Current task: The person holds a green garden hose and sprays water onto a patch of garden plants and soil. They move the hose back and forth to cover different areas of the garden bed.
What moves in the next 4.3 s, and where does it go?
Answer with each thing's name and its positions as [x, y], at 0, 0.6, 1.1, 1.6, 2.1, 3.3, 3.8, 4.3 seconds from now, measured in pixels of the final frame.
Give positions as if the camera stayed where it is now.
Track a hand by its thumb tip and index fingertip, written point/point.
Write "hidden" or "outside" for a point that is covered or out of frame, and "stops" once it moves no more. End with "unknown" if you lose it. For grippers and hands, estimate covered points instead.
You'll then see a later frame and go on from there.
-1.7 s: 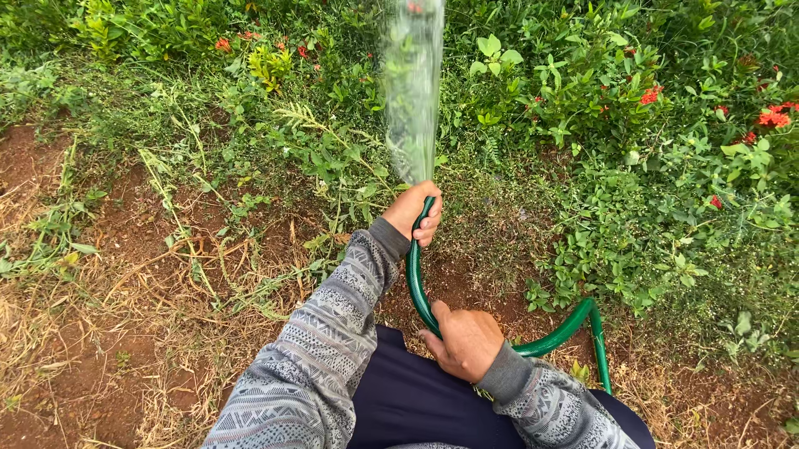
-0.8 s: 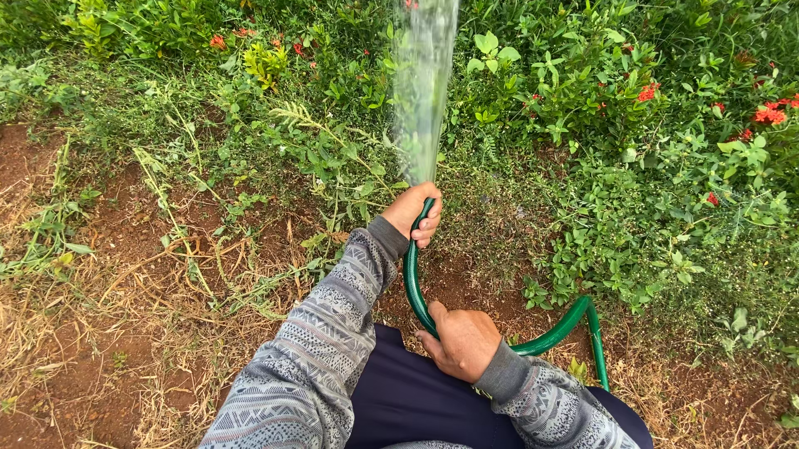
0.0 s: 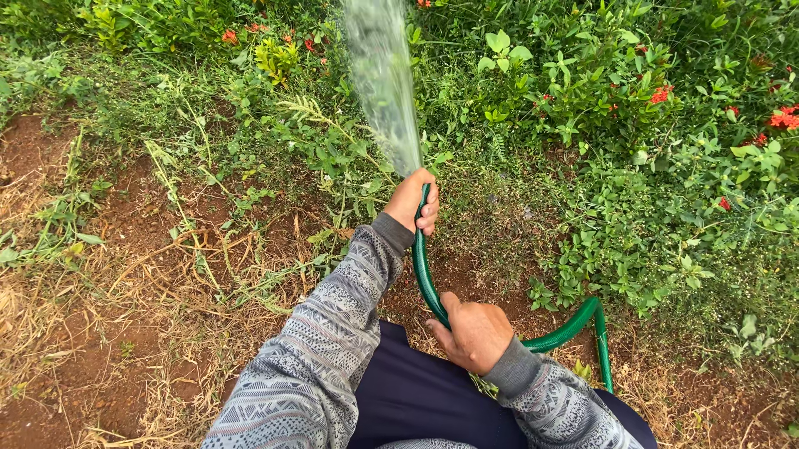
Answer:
green garden hose: [428, 291] [420, 310] [421, 316] [484, 311] [492, 331] [504, 312] [513, 309] [515, 310]
left hand: [430, 176]/[427, 197] [447, 205]/[438, 222] [454, 214]/[444, 234] [535, 191]/[522, 211] [551, 212]/[539, 231] [565, 198]/[554, 214] [562, 184]/[553, 204] [570, 188]/[560, 206]
right hand: [430, 325]/[450, 314] [422, 349]/[441, 335] [423, 368]/[441, 352] [473, 353]/[494, 310] [483, 375]/[504, 316] [486, 357]/[485, 332] [498, 355]/[496, 331] [496, 356]/[495, 331]

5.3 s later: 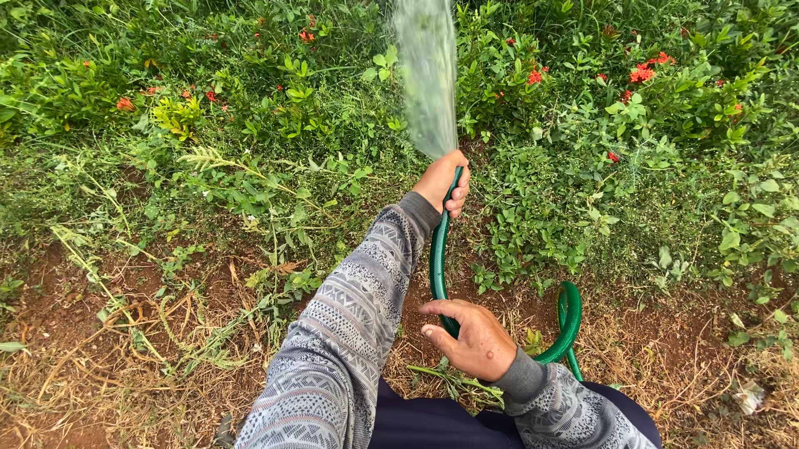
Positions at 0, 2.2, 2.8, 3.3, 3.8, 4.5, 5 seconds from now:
green garden hose: [438, 287] [416, 320] [429, 327] [453, 324] [420, 275] [405, 256] [393, 281]
left hand: [465, 161]/[458, 180] [399, 182]/[393, 201] [410, 183]/[403, 202] [415, 171]/[411, 190] [382, 149]/[382, 166] [357, 138]/[360, 154] [371, 155]/[366, 172]

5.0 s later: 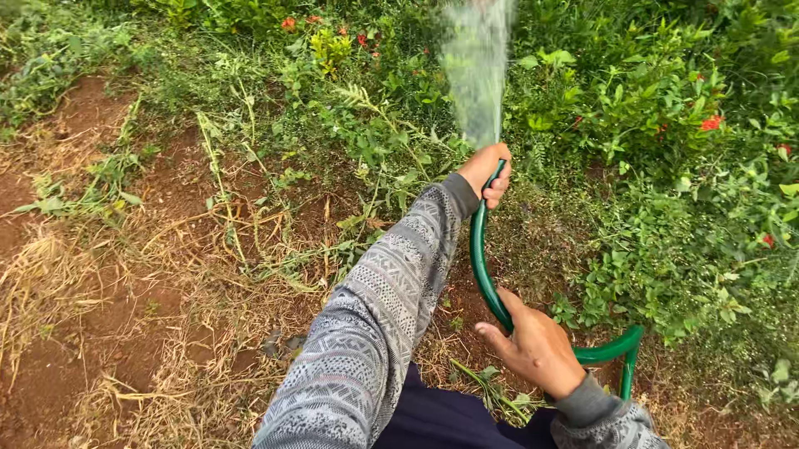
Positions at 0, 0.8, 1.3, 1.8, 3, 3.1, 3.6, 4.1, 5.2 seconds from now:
green garden hose: [487, 289] [485, 297] [477, 318] [494, 297] [499, 286] [500, 284] [482, 288] [459, 328] [465, 344]
left hand: [509, 156]/[499, 171] [521, 167]/[511, 182] [532, 202]/[517, 212] [503, 174]/[496, 189] [467, 167]/[472, 182] [458, 165]/[466, 180] [456, 168]/[458, 182] [513, 219]/[501, 232] [542, 266]/[529, 270]
right hand: [479, 327]/[494, 285] [479, 341]/[499, 302] [471, 363]/[493, 337] [491, 336]/[508, 305] [492, 319]/[510, 287] [493, 315]/[510, 283] [477, 322]/[493, 286] [453, 381]/[475, 321] [447, 410]/[452, 362]

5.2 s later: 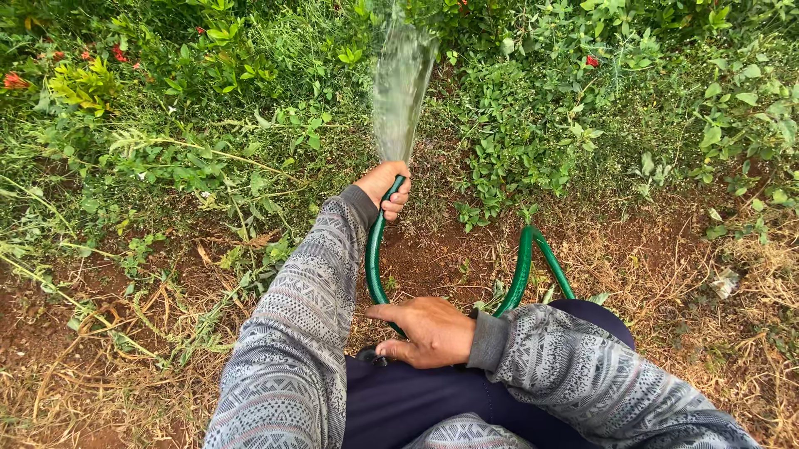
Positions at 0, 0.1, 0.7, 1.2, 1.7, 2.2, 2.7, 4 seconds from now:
green garden hose: [375, 287] [374, 287] [375, 281] [373, 271] [372, 267] stops
left hand: [409, 176]/[398, 187] [410, 175]/[399, 187] [402, 163]/[392, 176] [395, 146]/[387, 160] [392, 137]/[385, 152] [382, 127]/[378, 144] stops
right hand: [381, 355]/[367, 311] [382, 355]/[367, 310] [380, 349]/[366, 304] [379, 341]/[365, 294] stops

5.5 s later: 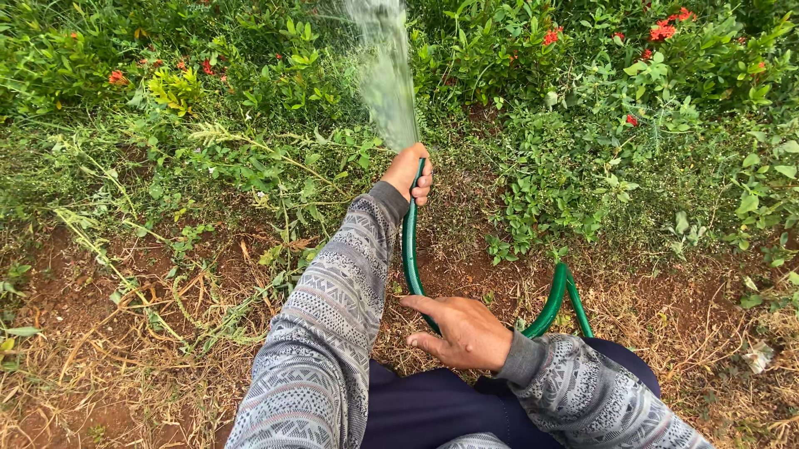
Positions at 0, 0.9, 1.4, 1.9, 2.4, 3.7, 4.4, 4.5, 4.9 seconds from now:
green garden hose: [413, 282] [412, 273] [408, 273] [403, 274] [397, 272] [404, 258] [404, 257] [403, 258] [399, 271]
left hand: [428, 154]/[423, 168] [416, 143]/[415, 159] [417, 146]/[413, 160] [411, 145]/[407, 160] [404, 144]/[400, 159] [399, 116]/[399, 134] [397, 111]/[397, 131] [397, 111]/[397, 130] [415, 130]/[411, 149]
right hand: [410, 344]/[402, 298] [408, 333]/[402, 288] [406, 335]/[399, 289] [401, 335]/[394, 291] [393, 335]/[387, 289] [402, 320]/[395, 276] [401, 319]/[394, 277] [401, 319]/[393, 277] [398, 336]/[389, 291]

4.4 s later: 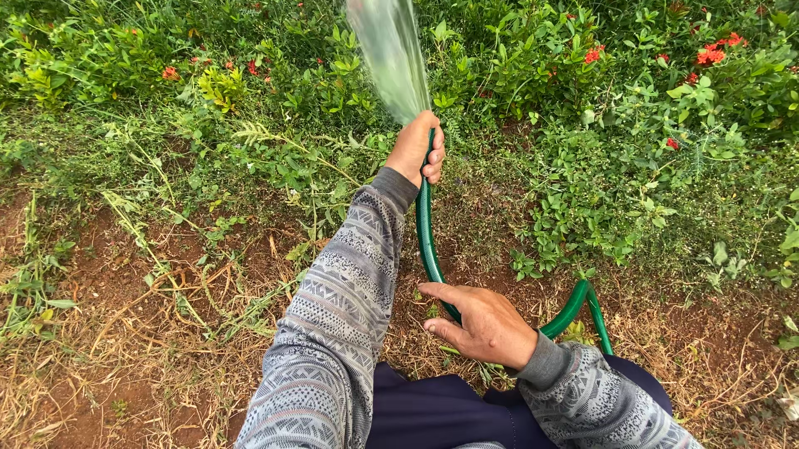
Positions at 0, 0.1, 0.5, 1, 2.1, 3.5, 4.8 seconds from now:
green garden hose: [432, 267] [432, 267] [426, 280] [424, 299] [421, 307] [431, 315] [604, 286]
left hand: [436, 122]/[435, 141] [436, 122]/[435, 141] [452, 142]/[446, 160] [475, 175]/[465, 193] [492, 206]/[478, 221] [507, 201]/[497, 217] [529, 256]/[523, 267]
right hand: [426, 328]/[421, 285] [426, 328]/[420, 285] [421, 345]/[415, 299] [415, 378]/[409, 330] [407, 390]/[396, 351] [416, 390]/[411, 343] [526, 271]/[518, 264]

